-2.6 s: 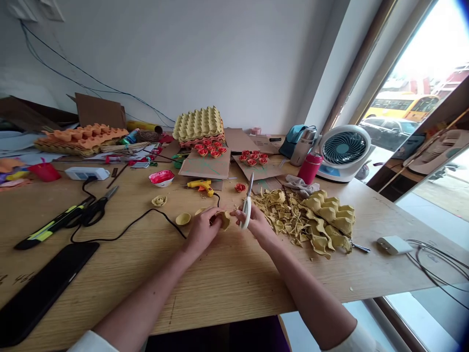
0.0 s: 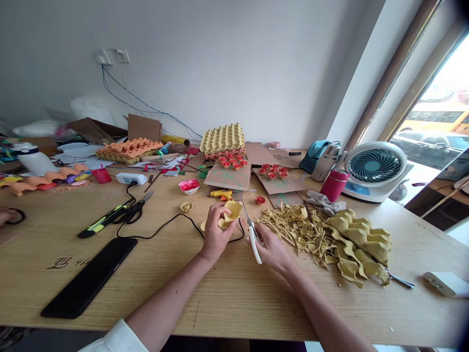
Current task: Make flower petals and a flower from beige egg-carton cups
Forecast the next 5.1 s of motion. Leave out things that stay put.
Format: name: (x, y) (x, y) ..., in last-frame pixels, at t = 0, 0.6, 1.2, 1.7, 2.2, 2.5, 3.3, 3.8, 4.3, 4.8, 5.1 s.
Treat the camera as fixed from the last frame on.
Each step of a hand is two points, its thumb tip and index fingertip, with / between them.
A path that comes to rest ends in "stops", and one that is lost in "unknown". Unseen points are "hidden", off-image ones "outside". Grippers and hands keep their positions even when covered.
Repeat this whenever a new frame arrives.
beige egg-carton cup: (232, 211) (238, 218) (238, 218) (237, 216) (240, 217) (238, 213) (238, 212) (235, 210) (237, 215) stops
left hand: (235, 218)/(230, 215) (237, 224)/(236, 220) (240, 225)/(236, 221) (242, 224)/(236, 214) (244, 227)/(237, 211) (242, 221)/(236, 209) (240, 219)/(236, 207) (238, 217)/(236, 207) (243, 224)/(237, 210) (245, 228)/(238, 211) (242, 224)/(236, 208)

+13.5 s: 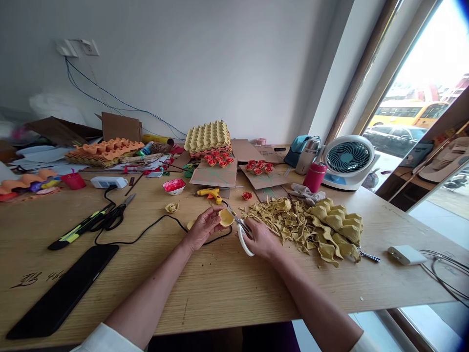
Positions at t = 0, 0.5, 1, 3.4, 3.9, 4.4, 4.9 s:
white-handled scissors: (240, 226) (240, 226) (240, 227) (243, 215) (242, 215) (243, 214) (251, 210)
beige egg-carton cup: (226, 217) (226, 217) (226, 221) (237, 231) stops
right hand: (237, 232)/(246, 235) (236, 232)/(246, 235) (237, 233)/(246, 235) (242, 227)/(247, 226) (242, 227)/(246, 226) (243, 227)/(247, 227) (249, 217)/(254, 223)

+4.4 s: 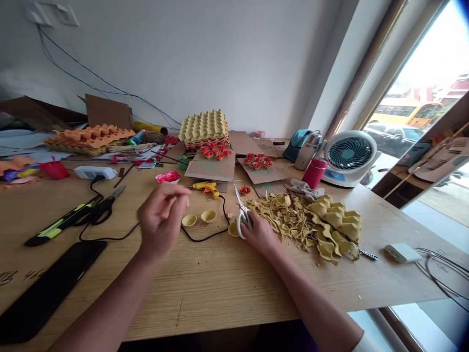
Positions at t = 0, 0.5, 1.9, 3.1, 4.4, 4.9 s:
white-handled scissors: (242, 210) (251, 207) (264, 200) (247, 217) (250, 206) (246, 208)
left hand: (180, 199)/(183, 196) (209, 214)/(210, 218) (202, 204)/(207, 207) (190, 201)/(191, 202) (219, 216)/(228, 220) (228, 225)/(228, 221)
right hand: (241, 224)/(245, 224) (248, 214)/(253, 220) (261, 204)/(253, 209) (246, 228)/(251, 228) (240, 222)/(242, 213) (235, 226)/(236, 217)

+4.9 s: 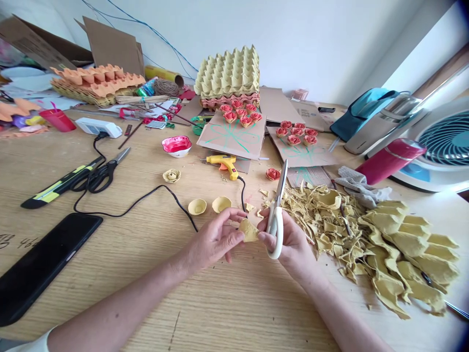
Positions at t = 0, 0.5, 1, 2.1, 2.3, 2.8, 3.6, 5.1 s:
white-handled scissors: (278, 209) (274, 210) (273, 213) (270, 217) (271, 215) (274, 212) (269, 215) (268, 218)
beige egg-carton cup: (248, 231) (248, 230) (251, 250) (247, 247) (249, 246) (252, 238) (248, 242) (245, 247)
left hand: (247, 232)/(247, 219) (245, 227)/(247, 225) (242, 237)/(248, 240) (239, 225)/(243, 230) (247, 233)/(240, 240) (241, 229)/(244, 227) (235, 230)/(239, 236) (235, 222)/(240, 227)
right hand: (258, 236)/(260, 218) (257, 238)/(258, 219) (256, 240)/(255, 223) (254, 251)/(255, 232) (254, 252)/(255, 228) (258, 237)/(258, 223) (252, 243)/(255, 227) (250, 249)/(253, 231)

